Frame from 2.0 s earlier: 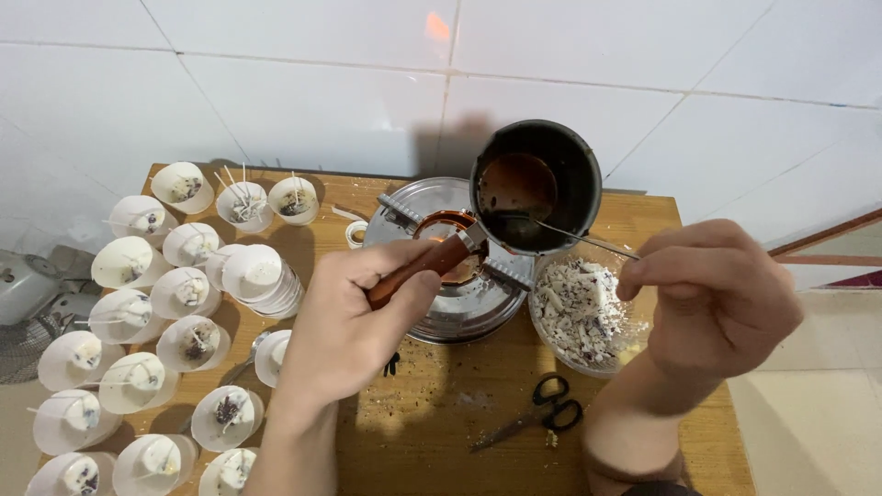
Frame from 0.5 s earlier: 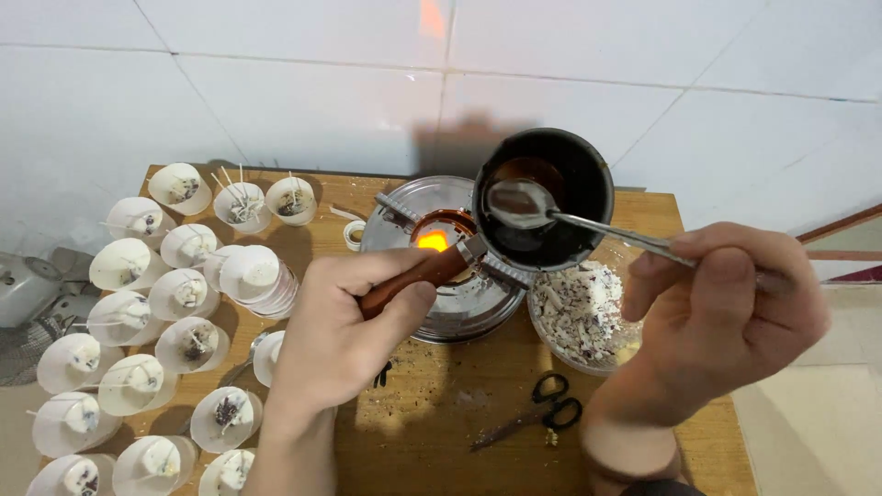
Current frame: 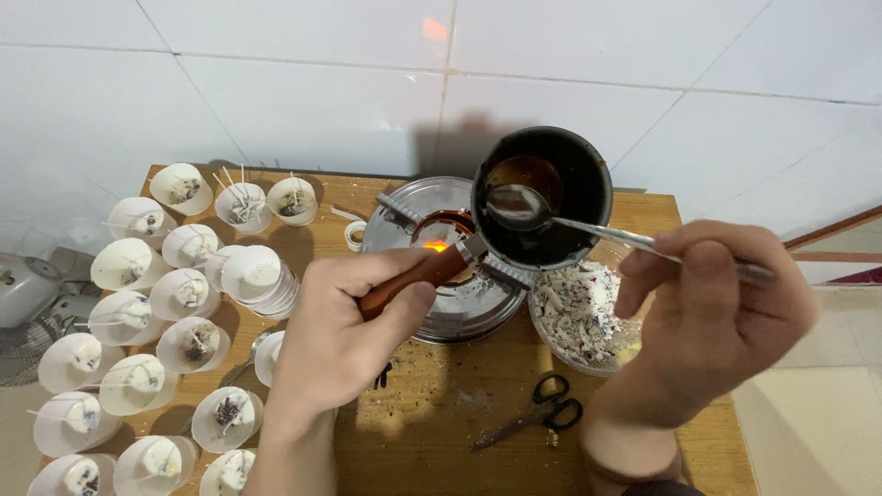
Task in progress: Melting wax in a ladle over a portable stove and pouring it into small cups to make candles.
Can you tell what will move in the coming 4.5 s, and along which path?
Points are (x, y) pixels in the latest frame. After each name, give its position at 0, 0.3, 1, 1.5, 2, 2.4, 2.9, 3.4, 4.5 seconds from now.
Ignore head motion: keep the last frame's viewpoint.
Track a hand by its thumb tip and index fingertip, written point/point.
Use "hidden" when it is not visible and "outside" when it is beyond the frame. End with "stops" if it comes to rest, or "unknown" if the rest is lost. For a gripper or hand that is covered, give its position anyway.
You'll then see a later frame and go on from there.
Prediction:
metal ladle with wooden handle: (537, 200) (537, 201) (532, 200) (498, 185) (486, 170) (486, 173) (488, 174) (489, 178) (480, 174)
metal spoon: (623, 237) (636, 237) (633, 229) (594, 208) (546, 185) (564, 172) (594, 170) (564, 209) (570, 206)
left hand: (427, 289)/(451, 282) (429, 289)/(453, 273) (427, 288)/(440, 304) (429, 278)/(443, 285) (414, 268)/(438, 244) (417, 268)/(440, 253) (418, 271)/(438, 252) (424, 272)/(439, 268) (420, 268)/(436, 258)
right hand: (709, 236)/(663, 248) (730, 236)/(681, 253) (713, 228)/(671, 238) (651, 205)/(619, 221) (612, 168)/(586, 188) (648, 179)/(613, 192) (671, 190)/(629, 199) (626, 195)/(604, 221) (623, 204)/(595, 229)

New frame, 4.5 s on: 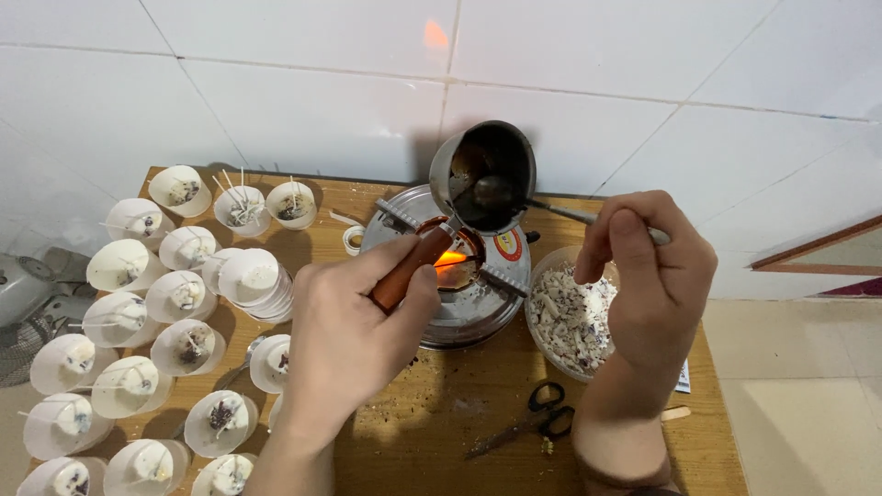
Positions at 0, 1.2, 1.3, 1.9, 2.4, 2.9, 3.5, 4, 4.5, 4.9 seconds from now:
metal ladle with wooden handle: (481, 180) (485, 179) (486, 179) (485, 180) (485, 180) (485, 180) (487, 182) (486, 180) (501, 214) (428, 368)
metal spoon: (569, 214) (586, 194) (579, 213) (580, 202) (589, 196) (565, 212) (565, 219) (574, 198) (541, 245) (423, 367)
left hand: (421, 273)/(436, 263) (419, 279)/(437, 257) (420, 278)/(439, 261) (422, 275)/(439, 255) (422, 274)/(438, 259) (417, 275)/(438, 253) (421, 277)/(434, 269) (420, 276)/(440, 258) (432, 298)/(461, 297) (380, 470)/(391, 434)
right hand: (620, 212)/(593, 237) (642, 209)/(613, 229) (639, 210)/(612, 237) (656, 215)/(622, 230) (652, 204)/(624, 229) (625, 214)/(600, 234) (631, 212)/(605, 241) (639, 218)/(609, 227) (574, 263)/(574, 257) (441, 444)/(461, 458)

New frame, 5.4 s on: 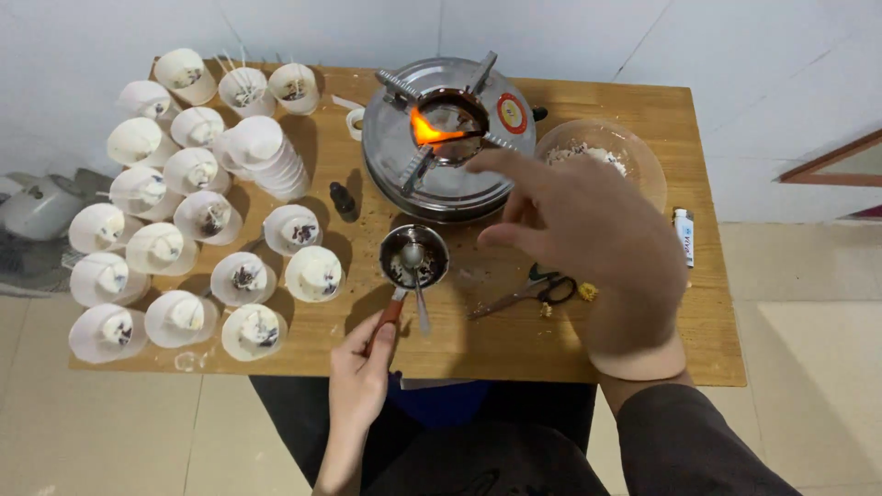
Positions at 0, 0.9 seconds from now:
left hand: (389, 325)/(399, 308) (387, 330)/(380, 320)
right hand: (484, 238)/(466, 174) (512, 284)/(498, 223)

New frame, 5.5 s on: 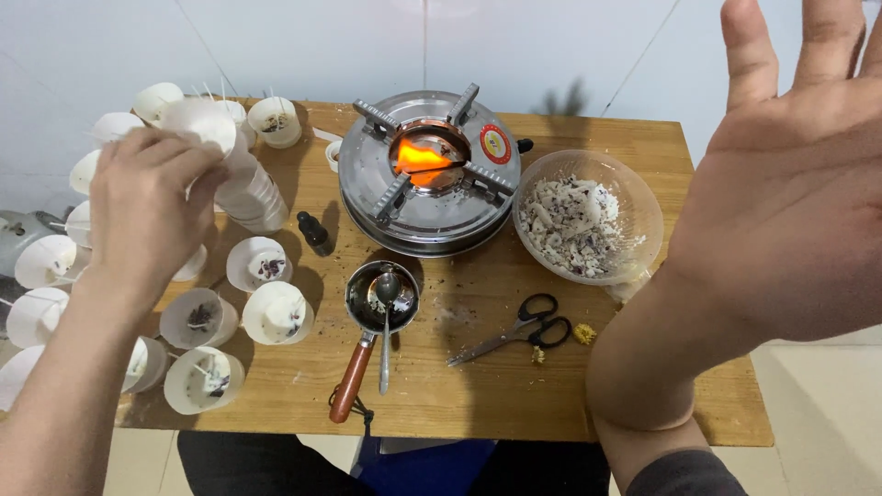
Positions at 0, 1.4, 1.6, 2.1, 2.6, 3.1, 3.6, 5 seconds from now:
black-handled scissors: (517, 333) (517, 333) (517, 333) (517, 333) (502, 339) (516, 282) (515, 306) (515, 306)
empty white paper cup: (201, 130) (497, 385) (501, 378) (476, 380) (459, 380) (470, 357) (458, 359) (458, 359)
left hand: (232, 165)/(226, 166) (522, 371)/(497, 349) (502, 351)/(501, 344) (500, 407)/(495, 389) (484, 401)/(458, 396) (473, 379)/(494, 368) (447, 385)/(439, 355) (227, 145)/(237, 134)

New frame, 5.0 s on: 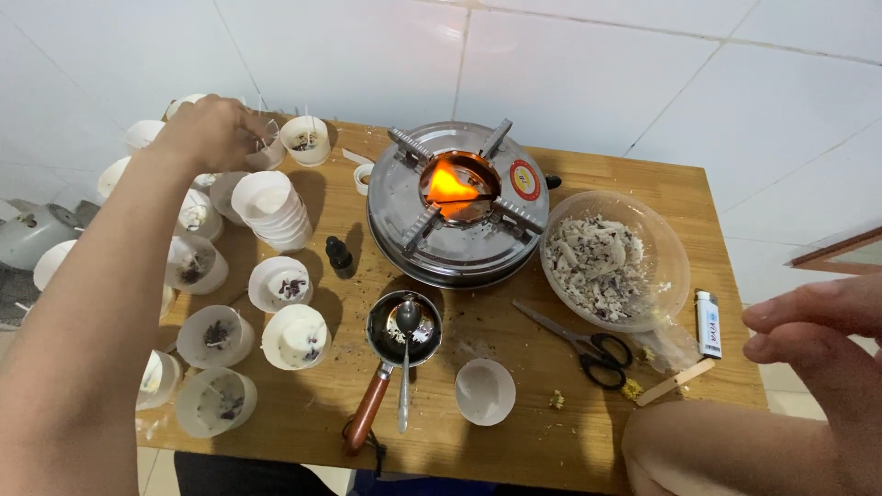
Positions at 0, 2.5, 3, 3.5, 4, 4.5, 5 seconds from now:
candle wick with metal base: (262, 121) (242, 98) (499, 238) (527, 258) (547, 284) (559, 274) (593, 247)
left hand: (260, 159)/(269, 148) (254, 55)/(249, 51) (494, 194)/(491, 213) (491, 354)/(455, 297) (528, 314)/(519, 293) (534, 309)/(523, 281) (527, 322)/(505, 280)
right hand: (774, 344)/(753, 362) (590, 232)/(607, 215) (512, 233)/(512, 227) (524, 273)/(530, 266) (545, 275)/(541, 259) (555, 271)/(553, 252) (585, 253)/(597, 254)

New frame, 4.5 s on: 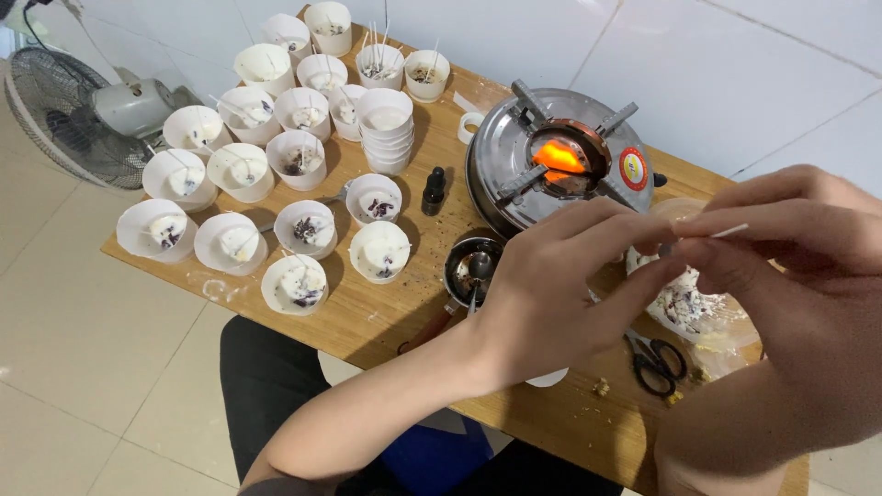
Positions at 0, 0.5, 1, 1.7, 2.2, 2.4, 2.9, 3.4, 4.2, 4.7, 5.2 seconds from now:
empty white paper cup: (546, 375) (546, 375) (546, 375) (546, 375) (546, 375) (546, 375) (546, 375) (546, 375) (545, 355) stops
candle wick with metal base: (703, 238) (729, 230) (805, 224) (809, 233) (805, 232) (786, 214) (695, 193) (704, 221) (574, 351) (546, 347) (540, 351)
left hand: (677, 260)/(675, 230) (667, 269)/(661, 222) (378, 176)/(346, 183) (376, 159)/(377, 159) (361, 166)/(358, 162) (388, 117)/(395, 113) (661, 232)/(659, 225) (668, 259)/(675, 223) (554, 407)/(531, 360) (549, 382)/(530, 339) (550, 382)/(526, 336)
right hand: (684, 241)/(692, 220) (716, 234)/(732, 237) (797, 224)/(803, 245) (801, 226)/(798, 232) (798, 229)/(793, 241) (767, 211)/(771, 218) (687, 189)/(681, 198) (667, 233)/(669, 223) (567, 361)/(565, 355) (538, 355)/(536, 351) (534, 357)/(533, 355)

